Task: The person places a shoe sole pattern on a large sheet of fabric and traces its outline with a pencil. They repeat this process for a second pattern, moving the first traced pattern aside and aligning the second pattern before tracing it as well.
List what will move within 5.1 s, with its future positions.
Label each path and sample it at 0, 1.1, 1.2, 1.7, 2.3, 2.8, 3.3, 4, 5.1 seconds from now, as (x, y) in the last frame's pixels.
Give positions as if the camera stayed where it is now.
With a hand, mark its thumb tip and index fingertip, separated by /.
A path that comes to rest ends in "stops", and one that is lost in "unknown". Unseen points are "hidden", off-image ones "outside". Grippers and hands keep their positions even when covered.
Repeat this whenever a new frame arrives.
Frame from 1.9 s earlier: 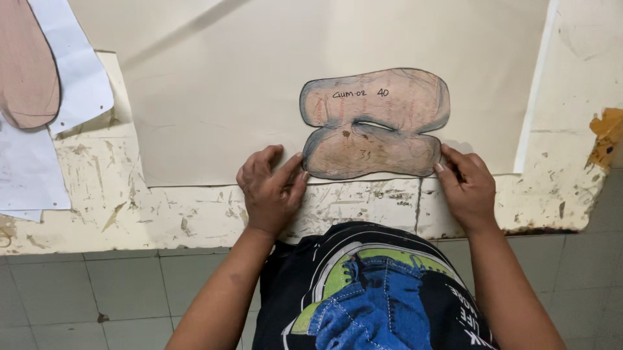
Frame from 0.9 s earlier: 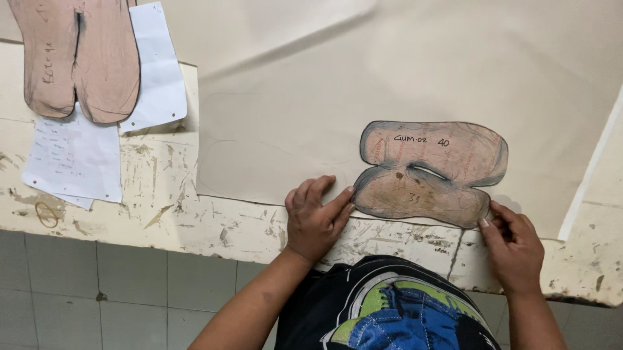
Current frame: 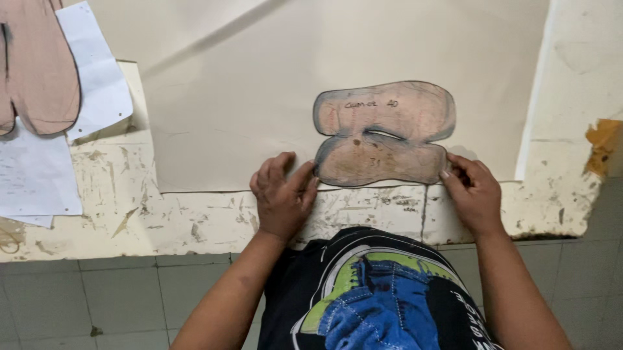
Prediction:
double sole cardboard pattern marked Gum-oz 40: (384, 133) (375, 97) (379, 99) (391, 91) (397, 101) (401, 106) (403, 111) (402, 125) (393, 139)
left hand: (316, 181)/(310, 163) (383, 145)/(389, 125) (387, 141)/(391, 121) (394, 136)/(391, 128) (398, 148)/(403, 133) (403, 150)/(405, 143) (399, 157)/(400, 143) (403, 161)/(404, 142) (393, 170)/(403, 155)
right hand: (444, 174)/(450, 158) (430, 146)/(439, 119) (432, 140)/(439, 117) (332, 121)/(332, 115) (341, 116)/(343, 112) (345, 129)/(345, 123) (350, 114)/(350, 110) (346, 92)/(345, 87) (358, 94)/(358, 92)

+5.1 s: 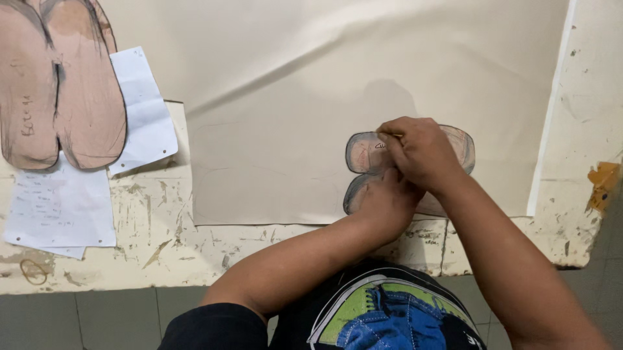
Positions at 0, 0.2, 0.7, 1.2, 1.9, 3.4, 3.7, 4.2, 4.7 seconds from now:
double sole cardboard pattern marked Gum-oz 40: (409, 172) (406, 174) (402, 176) (394, 169) (391, 166) (398, 169) (400, 171) (405, 174) (404, 179)
thin gold marking pencil: (386, 133) (434, 131) (467, 137) (476, 144) (444, 184) (406, 229) (413, 230) hidden hidden
left hand: (409, 202)/(417, 187) (407, 206)/(420, 188) (397, 209)/(411, 190) (386, 205)/(415, 184) (382, 202)/(413, 182) (393, 203)/(415, 185) (391, 193)/(411, 183) (385, 199)/(408, 181) (386, 198)/(412, 183)
right hand: (383, 135)/(381, 132) (420, 128)/(420, 129) (456, 133)/(454, 132) (469, 143)/(466, 140) (440, 184)/(439, 180) (408, 235)/(409, 226) (409, 234)/(411, 225) (349, 238)/(345, 226) (377, 247)/(379, 239)

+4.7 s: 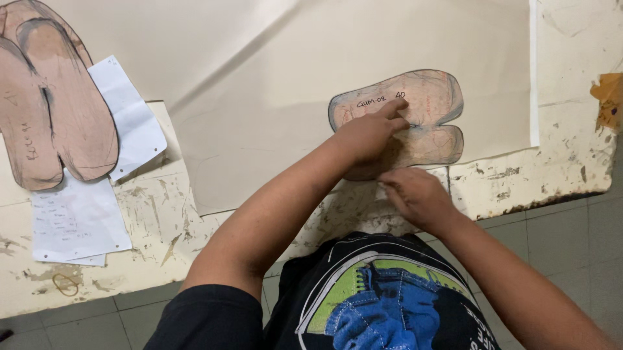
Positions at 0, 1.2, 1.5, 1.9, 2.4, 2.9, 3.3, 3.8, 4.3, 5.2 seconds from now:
double sole cardboard pattern marked Gum-oz 40: (398, 123) (399, 129) (396, 132) (394, 134) (393, 135) (393, 137) (392, 137) (376, 132) (282, 138) (264, 165)
thin gold marking pencil: hidden (354, 143) (399, 126) (416, 134) (412, 136) (418, 140) (393, 138) (458, 144) (460, 134) (452, 131)
left hand: (386, 145)/(407, 126) (392, 185)/(399, 164) (395, 185)/(396, 167) (396, 185)/(394, 172) (393, 187)/(392, 174) (394, 188)/(395, 172) (391, 187)/(396, 167) (339, 159)/(313, 135) (237, 166)/(217, 151) (226, 201)/(206, 186)
right hand: (384, 188)/(384, 180) (351, 148)/(351, 144) (387, 126)/(385, 126) (411, 135)/(408, 132) (415, 141)/(415, 140) (413, 139)/(412, 137) (395, 137)/(392, 135) (467, 129)/(452, 143) (464, 121)/(445, 135) (433, 131)/(440, 129)

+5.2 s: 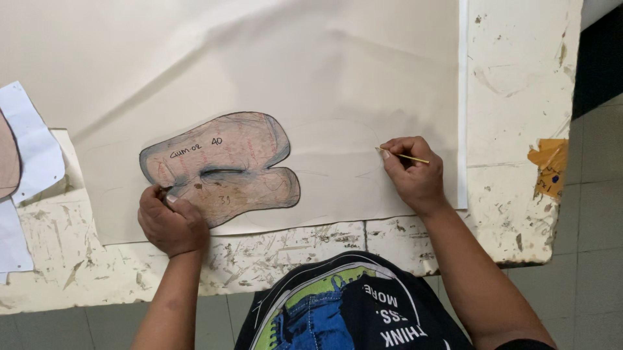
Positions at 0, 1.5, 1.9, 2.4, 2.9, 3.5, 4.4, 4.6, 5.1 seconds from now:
double sole cardboard pattern marked Gum-oz 40: (222, 171) (226, 161) (229, 153) (227, 171) (214, 149) outside outside stops
thin gold marking pencil: (405, 156) (412, 196) (421, 157) hidden hidden (179, 108) (263, 174) (260, 170) (249, 173)
double sole cardboard pattern marked Rotem: (6, 160) (6, 160) (6, 160) (6, 160) outside outside outside outside outside
creased white handwritten note: (31, 141) (31, 141) (31, 141) (31, 141) (31, 141) (31, 141) (138, 162) (135, 156) (125, 155)
left hand: (177, 203)/(158, 186) (182, 192)/(163, 176) (196, 171)/(178, 157) (211, 163)/(211, 158) (100, 160)/(49, 141) (52, 115)/(31, 99) (60, 127)/(10, 105) (86, 143)/(54, 126) (164, 172)/(162, 154)
right hand: (386, 154)/(394, 152) (394, 196)/(400, 194) (415, 143)/(403, 150) (340, 153)/(341, 157) (322, 172)/(322, 164) (161, 121)/(173, 112) (240, 180)/(259, 167) (238, 178)/(257, 167) (228, 180)/(245, 171)

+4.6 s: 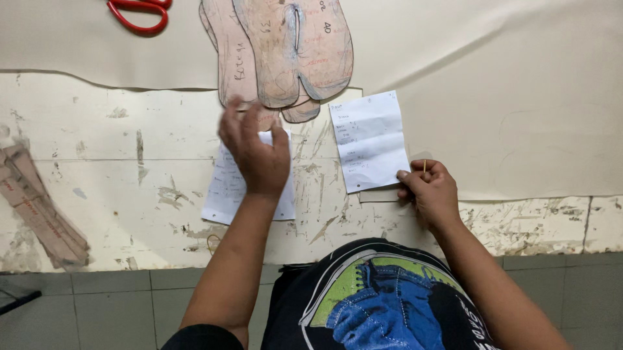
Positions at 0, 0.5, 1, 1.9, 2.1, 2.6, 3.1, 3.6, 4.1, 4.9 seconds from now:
double sole cardboard pattern marked Gum-oz 40: (296, 34) (296, 34) (296, 34) (296, 34) (296, 34) (296, 34) (296, 34) (284, 17) outside (469, 172)
thin gold marking pencil: (424, 168) (415, 170) hidden hidden hidden hidden hidden hidden (369, 186) hidden
creased white handwritten note: (370, 142) (366, 140) (367, 138) (365, 139) (365, 139) (365, 140) (365, 140) (351, 145) (324, 157) (269, 158)
left hand: (276, 126)/(261, 106) (336, 162)/(338, 144) (333, 160)/(338, 142) (330, 161)/(337, 140) (329, 161)/(336, 141) (331, 160)/(335, 142) (326, 156)/(329, 135) (286, 84)/(244, 56) (272, 73)/(269, 62) (364, 146)/(356, 135)
right hand: (403, 174)/(414, 166) (394, 175)/(404, 168) (387, 180)/(410, 162) (373, 181)/(375, 159) (373, 181)/(375, 160) (372, 182)/(374, 160) (374, 182)/(374, 159) (362, 184)/(361, 162) (352, 189)/(351, 169) (454, 198)/(445, 195)

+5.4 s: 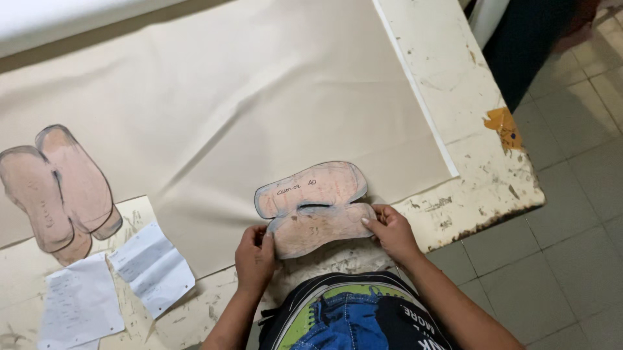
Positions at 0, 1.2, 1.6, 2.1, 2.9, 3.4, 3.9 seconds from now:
double sole cardboard pattern marked Gum-oz 40: (314, 207) (332, 158) (333, 159) (333, 162) (327, 165) (286, 204) (279, 219)
left hand: (267, 231)/(266, 226) (220, 254)/(196, 241) (220, 255)/(197, 242) (220, 259)/(196, 245) (215, 262)/(191, 248) (213, 265)/(189, 252) (209, 273)/(189, 257)
right hand: (364, 218)/(366, 209) (379, 163)/(384, 157) (379, 165)/(387, 158) (379, 169)/(387, 160) (373, 173)/(382, 164) (334, 215)/(343, 209) (395, 174)/(396, 168)

